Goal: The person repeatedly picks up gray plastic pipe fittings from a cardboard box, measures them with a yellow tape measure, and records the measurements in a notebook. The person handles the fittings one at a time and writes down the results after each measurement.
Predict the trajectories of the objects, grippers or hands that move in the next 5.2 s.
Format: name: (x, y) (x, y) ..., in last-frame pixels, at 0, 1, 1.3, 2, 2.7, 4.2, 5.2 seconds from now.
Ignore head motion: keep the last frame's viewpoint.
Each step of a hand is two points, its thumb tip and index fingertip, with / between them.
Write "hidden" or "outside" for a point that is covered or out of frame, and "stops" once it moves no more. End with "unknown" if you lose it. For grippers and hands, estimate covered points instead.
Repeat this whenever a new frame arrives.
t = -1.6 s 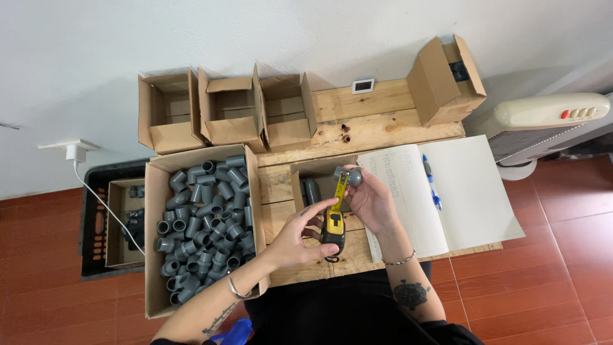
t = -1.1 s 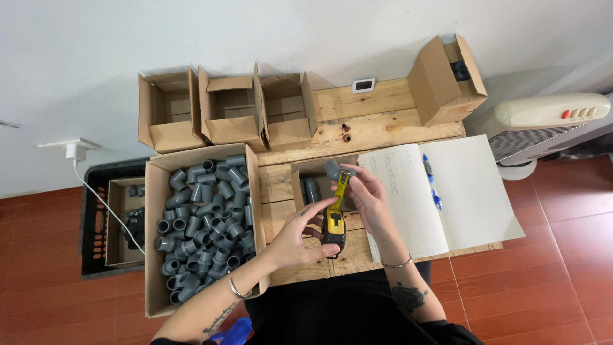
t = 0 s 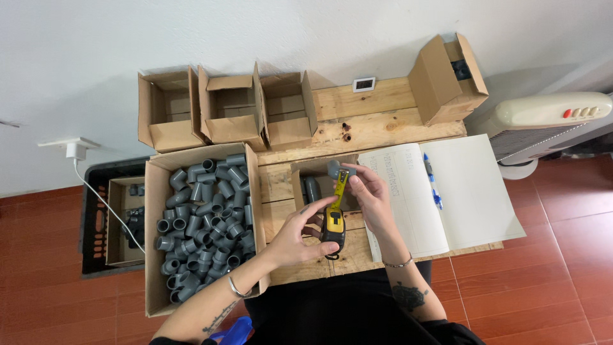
yellow and black tape measure: (333, 229) (325, 254) (317, 248) (310, 248) stops
gray plastic elbow fitting: (339, 171) (362, 164) (349, 168) (325, 196) (325, 202) stops
blue ballpoint pen: (432, 181) (432, 181) (432, 181) (432, 181) (432, 181) (447, 171) (443, 182)
left hand: (339, 251)/(336, 200) (328, 274)/(331, 245) (317, 267)/(321, 236) (318, 226)/(302, 201) (315, 223)/(304, 205) stops
right hand: (351, 176)/(343, 163) (373, 170)/(370, 161) (363, 173)/(361, 165) (324, 189)/(322, 181) (339, 184)/(326, 174) (427, 166)/(425, 166) (432, 168)/(431, 161)

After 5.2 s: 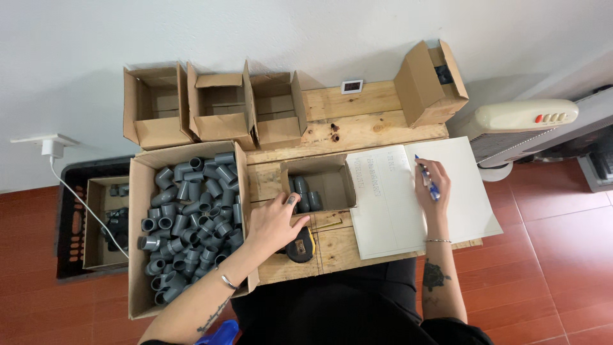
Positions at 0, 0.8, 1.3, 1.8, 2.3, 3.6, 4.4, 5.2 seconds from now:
yellow and black tape measure: (300, 245) (300, 245) (300, 245) (300, 245) (300, 245) (320, 225) (311, 224) (312, 224)
gray plastic elbow fitting: (182, 171) (182, 171) (180, 171) (179, 172) (265, 181) (347, 167) (333, 173) (333, 173)
left hand: (306, 220)/(297, 202) (307, 209)/(292, 195) (184, 176)/(173, 174) (184, 176)/(174, 176) (259, 192)/(255, 174) (327, 254)/(328, 202) (314, 248)/(318, 200) (317, 248)/(318, 200)
right hand: (417, 168)/(415, 160) (397, 181)/(380, 176) (373, 188)/(359, 186) (367, 188)/(351, 189) (322, 203)/(313, 188) (343, 174)/(350, 154) (329, 182)/(330, 160) (330, 183)/(330, 162)

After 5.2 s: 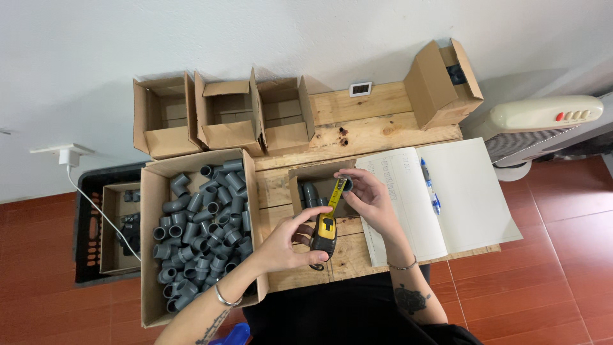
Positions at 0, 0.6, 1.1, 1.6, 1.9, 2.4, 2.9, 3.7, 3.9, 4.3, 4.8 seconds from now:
right hand: (341, 193)/(341, 171) (342, 193)/(341, 171) (346, 190)/(344, 169) (349, 187)/(344, 169) (349, 187)/(342, 170) (349, 187)/(343, 170) (349, 187)/(342, 170) (360, 180)/(348, 174) stops

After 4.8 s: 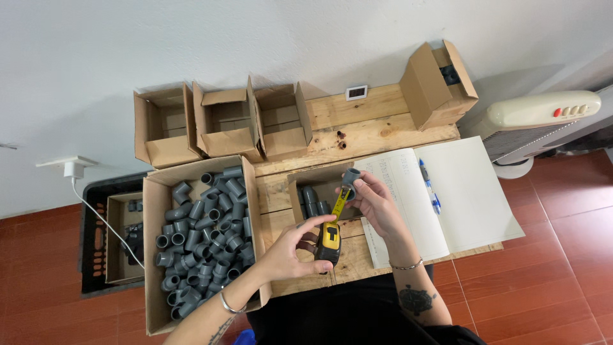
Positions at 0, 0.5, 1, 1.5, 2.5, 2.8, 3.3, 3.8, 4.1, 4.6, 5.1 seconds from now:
yellow and black tape measure: (329, 243) (329, 244) (327, 240) (327, 240) (328, 241) (327, 240) (325, 236) stops
gray plastic elbow fitting: (351, 181) (351, 181) (348, 185) (341, 188) (335, 191) (334, 191) (334, 181) stops
left hand: (333, 271)/(335, 219) (333, 271)/(335, 219) (332, 267)/(330, 216) (332, 267)/(331, 215) (334, 267)/(332, 217) (333, 266)/(332, 216) (331, 261)/(325, 210) (331, 257)/(322, 202) stops
right hand: (358, 181)/(345, 174) (357, 181)/(345, 174) (346, 192)/(344, 175) (346, 190)/(335, 182) (347, 189)/(338, 182) (347, 189)/(338, 182) (343, 187)/(341, 174) (335, 193)/(337, 178) stops

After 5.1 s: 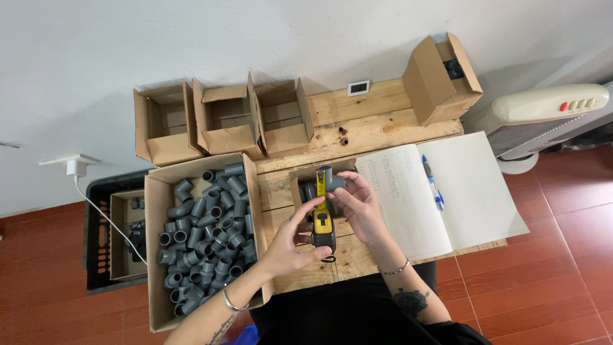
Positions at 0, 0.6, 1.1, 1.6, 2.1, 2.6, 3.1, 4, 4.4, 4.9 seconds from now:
yellow and black tape measure: (324, 230) (323, 229) (329, 241) stops
gray plastic elbow fitting: (331, 179) (334, 179) (345, 184) (344, 183) (345, 184) (344, 184) (333, 178) stops
left hand: (330, 253)/(323, 200) (331, 252)/(322, 199) (335, 267)/(333, 210) stops
right hand: (337, 190)/(339, 175) (342, 186)/(336, 174) (354, 178)/(334, 175) (355, 176)/(332, 175) (355, 177)/(332, 175) (355, 177)/(333, 175) (346, 184)/(338, 175) stops

